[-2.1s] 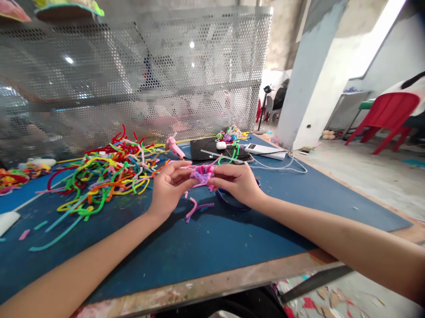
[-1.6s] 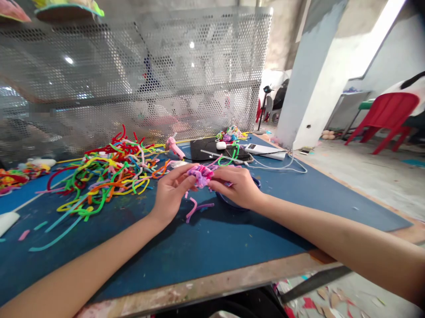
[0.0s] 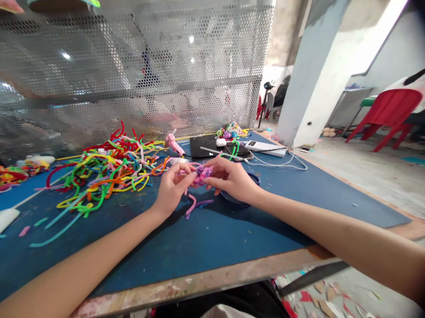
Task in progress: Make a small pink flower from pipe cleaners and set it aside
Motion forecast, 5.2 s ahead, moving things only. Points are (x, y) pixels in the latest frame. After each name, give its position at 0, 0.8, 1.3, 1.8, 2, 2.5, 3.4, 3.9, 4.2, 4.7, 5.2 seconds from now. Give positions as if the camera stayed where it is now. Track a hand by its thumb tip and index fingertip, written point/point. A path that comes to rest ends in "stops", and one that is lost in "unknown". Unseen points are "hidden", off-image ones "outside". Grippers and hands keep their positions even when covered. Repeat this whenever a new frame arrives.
pink and purple pipe cleaner flower: (202, 176) (208, 179) (208, 183) (205, 179) (205, 179) (200, 177) (204, 183) (205, 182) (203, 186) (205, 187) (206, 174)
left hand: (198, 174)/(191, 177) (205, 185)/(209, 180) (205, 185)/(204, 187) (207, 184)/(200, 173) (205, 186)/(201, 174) (203, 186)/(195, 170) (200, 186)/(200, 189) (209, 184)/(204, 182) (203, 186)/(202, 188) (205, 185)/(204, 184) (208, 179)/(203, 173)
right hand: (203, 181)/(203, 170) (206, 170)/(196, 168) (202, 176)/(195, 177) (206, 171)/(205, 174) (208, 172)/(204, 173) (206, 189)/(199, 168) (209, 185)/(210, 191) (212, 178)/(208, 183) (205, 185)/(207, 186) (209, 183)/(210, 187) (207, 173)/(212, 180)

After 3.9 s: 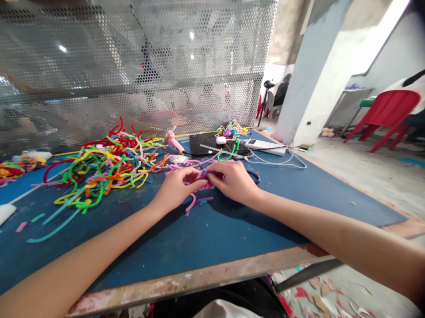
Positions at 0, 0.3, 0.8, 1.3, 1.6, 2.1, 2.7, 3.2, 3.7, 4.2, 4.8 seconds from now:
pink and purple pipe cleaner flower: (205, 179) (203, 183) (205, 184) (206, 171) (202, 176) (204, 182) (206, 184) (204, 182) (208, 166) (203, 167) (205, 177)
left hand: (209, 181)/(204, 179) (203, 183)/(202, 186) (205, 182)/(203, 181) (208, 176)/(203, 170) (211, 183)/(208, 170) (207, 176)/(209, 174) (208, 179)/(208, 184) (204, 177)/(204, 181) (210, 183)/(202, 162) (198, 167)/(197, 165) (205, 184)/(202, 186)
right hand: (212, 175)/(208, 180) (205, 182)/(207, 183) (209, 180)/(209, 184) (207, 170)/(211, 177) (207, 179)/(211, 180) (206, 178)/(219, 181) (203, 178)/(214, 184) (202, 179)/(213, 186) (208, 161)/(218, 173) (209, 167)/(202, 166) (207, 187)/(205, 189)

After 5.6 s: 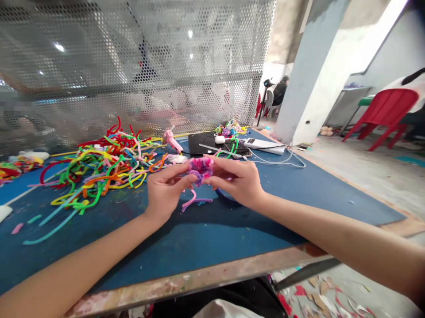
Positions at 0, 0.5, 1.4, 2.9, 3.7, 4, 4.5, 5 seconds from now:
pink and purple pipe cleaner flower: (201, 170) (202, 181) (199, 169) (204, 176) (200, 175) (201, 167) (200, 165) (199, 169)
left hand: (198, 175)/(194, 165) (199, 181)/(199, 181) (198, 170)/(196, 161) (203, 176)/(203, 173) (197, 168)/(199, 169) (197, 163)/(200, 165) (194, 164)/(196, 159) (204, 178)/(201, 163)
right hand: (203, 182)/(201, 162) (208, 188)/(198, 175) (202, 172)/(197, 162) (208, 173)/(203, 172) (205, 172)/(204, 174) (205, 160)/(206, 163) (205, 163)/(209, 164) (200, 176)/(209, 178)

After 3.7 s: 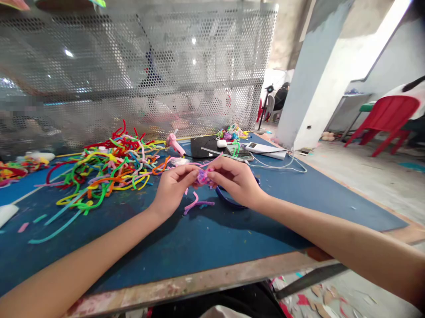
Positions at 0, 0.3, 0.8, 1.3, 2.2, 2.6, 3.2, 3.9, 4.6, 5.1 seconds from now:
pink and purple pipe cleaner flower: (203, 178) (204, 170) (203, 168) (202, 172) (201, 178) (199, 175) (202, 176) (202, 175) stops
left hand: (201, 171)/(202, 172) (201, 167)/(203, 168) (198, 167)/(199, 162) (207, 181)/(204, 166) (200, 180)/(201, 178) (196, 169)/(198, 176) (198, 174)/(200, 175) (196, 173)/(199, 182) (204, 177)/(198, 190) (203, 178)/(195, 194)
right hand: (209, 175)/(207, 177) (209, 164)/(209, 167) (208, 166)/(212, 167) (203, 179)/(211, 181) (208, 183)/(203, 184) (205, 180)/(205, 182) (204, 185)/(212, 184) (203, 183)/(217, 191) (205, 178)/(210, 193) (204, 178)/(212, 192)

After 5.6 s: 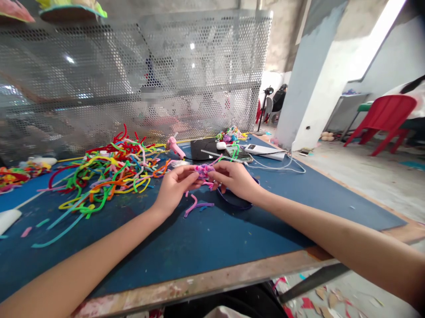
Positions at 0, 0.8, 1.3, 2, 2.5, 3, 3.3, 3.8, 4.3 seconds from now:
pink and purple pipe cleaner flower: (205, 173) (206, 185) (203, 173) (202, 178) (202, 179) (196, 179) (199, 184) (203, 178) (205, 183)
left hand: (200, 174)/(199, 169) (203, 189)/(207, 189) (206, 182)/(201, 166) (202, 179)/(201, 171) (205, 184)/(201, 173) (193, 172)/(197, 184) (197, 175)/(199, 189) (199, 181)/(199, 174) (205, 186)/(206, 185)
right hand: (208, 173)/(211, 178) (212, 187)/(211, 195) (208, 179)/(206, 173) (205, 178)/(206, 182) (209, 185)/(211, 189) (205, 175)/(211, 173) (200, 194)/(214, 192) (204, 183)/(207, 181) (209, 188)/(215, 198)

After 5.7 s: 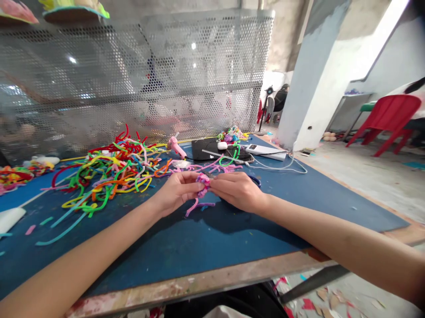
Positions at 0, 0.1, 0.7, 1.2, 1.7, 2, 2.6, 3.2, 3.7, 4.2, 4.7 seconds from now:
pink and purple pipe cleaner flower: (203, 184) (203, 179) (203, 180) (199, 174) (196, 175) (199, 175) (200, 184) (202, 180) (201, 184) (195, 184) (197, 184)
left hand: (207, 186)/(205, 179) (205, 180)/(205, 173) (209, 192)/(208, 170) (206, 180)/(202, 164) (192, 174)/(200, 175) (196, 176)/(200, 170) (201, 168)/(210, 169) (202, 181)/(204, 170) (204, 186)/(203, 172) (198, 184)/(200, 179) (208, 189)/(204, 174)
right hand: (211, 188)/(210, 193) (209, 183)/(207, 183) (210, 180)/(204, 178) (210, 177)/(208, 168) (208, 176)/(206, 171) (203, 182)/(203, 174) (201, 192)/(202, 179) (206, 180)/(206, 177) (208, 176)/(211, 171) (219, 166)/(221, 164) (205, 188)/(204, 184)

